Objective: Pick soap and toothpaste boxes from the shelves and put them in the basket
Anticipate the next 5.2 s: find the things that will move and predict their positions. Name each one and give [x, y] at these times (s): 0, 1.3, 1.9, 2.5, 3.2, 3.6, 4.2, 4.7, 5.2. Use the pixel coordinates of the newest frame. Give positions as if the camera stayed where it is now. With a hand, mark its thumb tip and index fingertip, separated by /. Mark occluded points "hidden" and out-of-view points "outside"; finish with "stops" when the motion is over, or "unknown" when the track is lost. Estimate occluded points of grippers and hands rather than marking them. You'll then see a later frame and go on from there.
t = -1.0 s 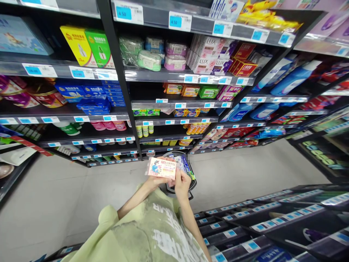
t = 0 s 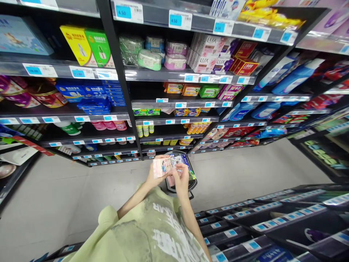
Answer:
pink wrapped soap bar with cartoon label: [162, 167] [171, 169] [170, 166] stops
left hand: [173, 173]/[166, 158] [174, 175]/[173, 160] [174, 176]/[167, 158] [175, 174]/[168, 155] [173, 174]/[167, 156] [173, 174]/[166, 154] stops
right hand: [174, 168]/[176, 167] [175, 167]/[177, 161] [184, 164]/[181, 164] stops

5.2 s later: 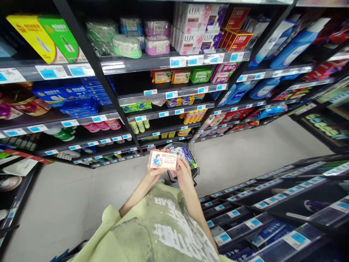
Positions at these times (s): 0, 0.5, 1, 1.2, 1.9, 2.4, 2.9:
pink wrapped soap bar with cartoon label: [162, 161] [163, 160] [162, 160] [163, 160] [166, 161] [163, 168] [166, 164]
left hand: [167, 169]/[159, 149] [167, 169]/[159, 149] [167, 169]/[159, 151] [167, 168]/[159, 151] [168, 170]/[164, 151] [163, 174]/[161, 164] [162, 174]/[170, 155]
right hand: [177, 158]/[176, 158] [177, 158]/[177, 158] [177, 158]/[176, 159] [177, 158]/[176, 158] [179, 159]/[177, 161] [174, 159]/[171, 161] [173, 158]/[169, 159]

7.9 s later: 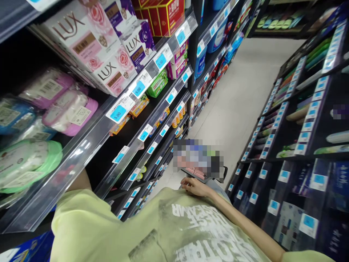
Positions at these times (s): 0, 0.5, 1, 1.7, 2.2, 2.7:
right hand: [183, 186]/[181, 185] [185, 186]/[184, 185] [191, 188]/[189, 188] [206, 180]/[206, 181] [224, 183]/[225, 185] [237, 192]/[234, 196]

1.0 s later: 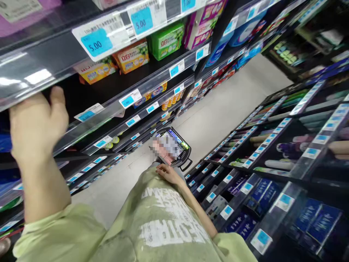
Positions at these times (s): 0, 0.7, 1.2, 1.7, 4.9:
left hand: [72, 107]/[59, 84] [167, 168]/[171, 167] [168, 169]/[168, 165] [160, 167]/[159, 166] unknown
right hand: [158, 170]/[156, 170] [173, 167]/[172, 168] [186, 173]/[186, 174] [192, 181]/[188, 183] [187, 181]/[183, 177]

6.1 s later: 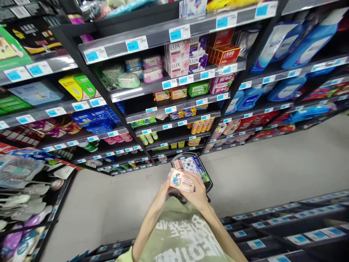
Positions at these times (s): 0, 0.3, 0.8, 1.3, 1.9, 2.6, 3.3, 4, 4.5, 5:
pink wrapped soap bar with cartoon label: [182, 181] [177, 184] [172, 188] [174, 187] [173, 188] [175, 186] [174, 187] [174, 186] [165, 183] [162, 181]
left hand: [169, 179]/[178, 176] [164, 186]/[166, 179] [158, 188]/[160, 186] [160, 187]/[161, 185] [159, 186]/[159, 189] [160, 185]/[157, 194] [158, 188]/[154, 190] [168, 188]/[166, 180] [158, 185]/[150, 174] [155, 185]/[147, 172]
right hand: [183, 185]/[184, 173] [179, 188]/[179, 176] [174, 192]/[174, 181] [174, 192]/[176, 178] [173, 193]/[177, 177] [173, 193]/[178, 178] [172, 196]/[180, 182] [173, 193]/[178, 181] [176, 189]/[178, 177] [177, 187]/[178, 191]

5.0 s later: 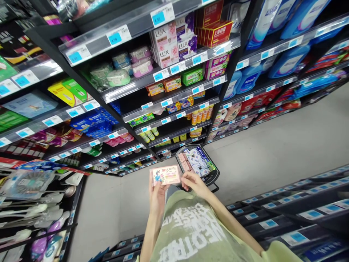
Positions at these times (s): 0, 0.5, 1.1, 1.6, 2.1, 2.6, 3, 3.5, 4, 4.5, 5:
right hand: [181, 179]/[183, 183] [182, 179]/[180, 181] [184, 180]/[185, 181] [181, 181]/[183, 184] [180, 181]/[184, 189] [182, 176]/[184, 182] [184, 174]/[186, 180] [183, 175]/[185, 178] [182, 175]/[184, 177] stops

